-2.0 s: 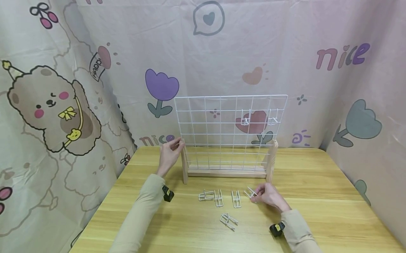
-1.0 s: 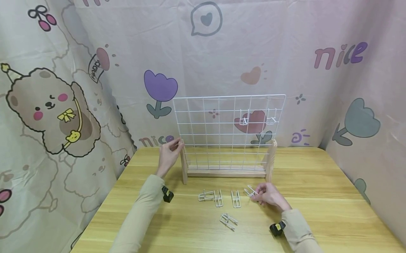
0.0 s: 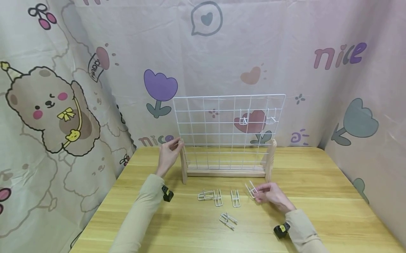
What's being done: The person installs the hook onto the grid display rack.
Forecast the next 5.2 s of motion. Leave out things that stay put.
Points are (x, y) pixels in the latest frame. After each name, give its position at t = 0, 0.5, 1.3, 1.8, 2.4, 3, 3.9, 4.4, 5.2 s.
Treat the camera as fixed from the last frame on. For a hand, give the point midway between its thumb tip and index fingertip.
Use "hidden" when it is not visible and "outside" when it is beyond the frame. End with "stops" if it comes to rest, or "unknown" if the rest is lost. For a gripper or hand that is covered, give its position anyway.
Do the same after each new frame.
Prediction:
white wire hook: (252, 190) (250, 183) (249, 166) (242, 152) (228, 141) (215, 130) (213, 116) (213, 116) (215, 119)
right hand: (251, 197) (249, 190) (246, 172) (239, 158) (224, 147) (212, 136) (209, 119) (211, 120) (212, 124)

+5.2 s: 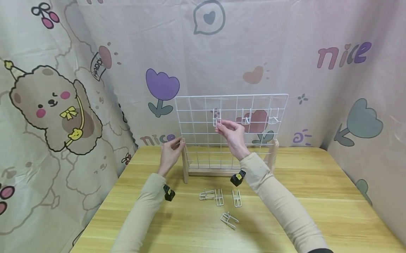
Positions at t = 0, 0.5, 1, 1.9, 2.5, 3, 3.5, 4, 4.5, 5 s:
right hand: (214, 123) (215, 124) (217, 128) (218, 140) (224, 156) (235, 171) (240, 186) (239, 194) (237, 199) (235, 199)

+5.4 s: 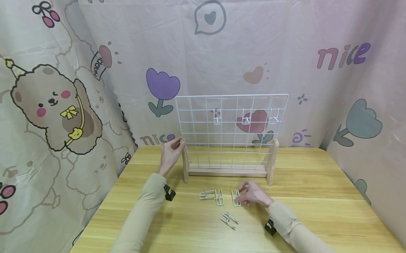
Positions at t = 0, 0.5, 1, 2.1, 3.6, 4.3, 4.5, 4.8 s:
white wire hook: (236, 199) (236, 198) (236, 198) (237, 195) (242, 170) (249, 159) (251, 156) (254, 151)
right hand: (234, 198) (234, 198) (234, 202) (235, 201) (240, 177) (247, 166) (249, 162) (251, 158)

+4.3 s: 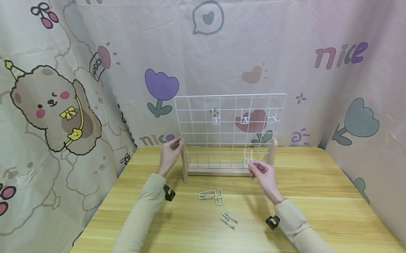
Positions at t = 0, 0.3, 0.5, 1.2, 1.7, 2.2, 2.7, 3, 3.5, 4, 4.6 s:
white wire hook: (248, 159) (250, 155) (252, 151) (255, 143) (256, 139) (256, 138) (255, 137) (255, 138) stops
right hand: (246, 165) (248, 161) (250, 157) (253, 148) (254, 144) (253, 142) (253, 142) (253, 143) (253, 144) (253, 145) (253, 148)

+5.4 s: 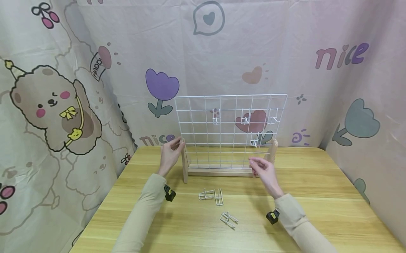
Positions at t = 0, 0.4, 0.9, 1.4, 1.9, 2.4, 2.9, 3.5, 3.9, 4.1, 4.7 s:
white wire hook: (228, 220) (228, 220) (229, 220) (230, 219) (234, 207) stops
right hand: (246, 162) (231, 189) (225, 215) (225, 215) (230, 203) (231, 199) (233, 203) (234, 207) (235, 208) stops

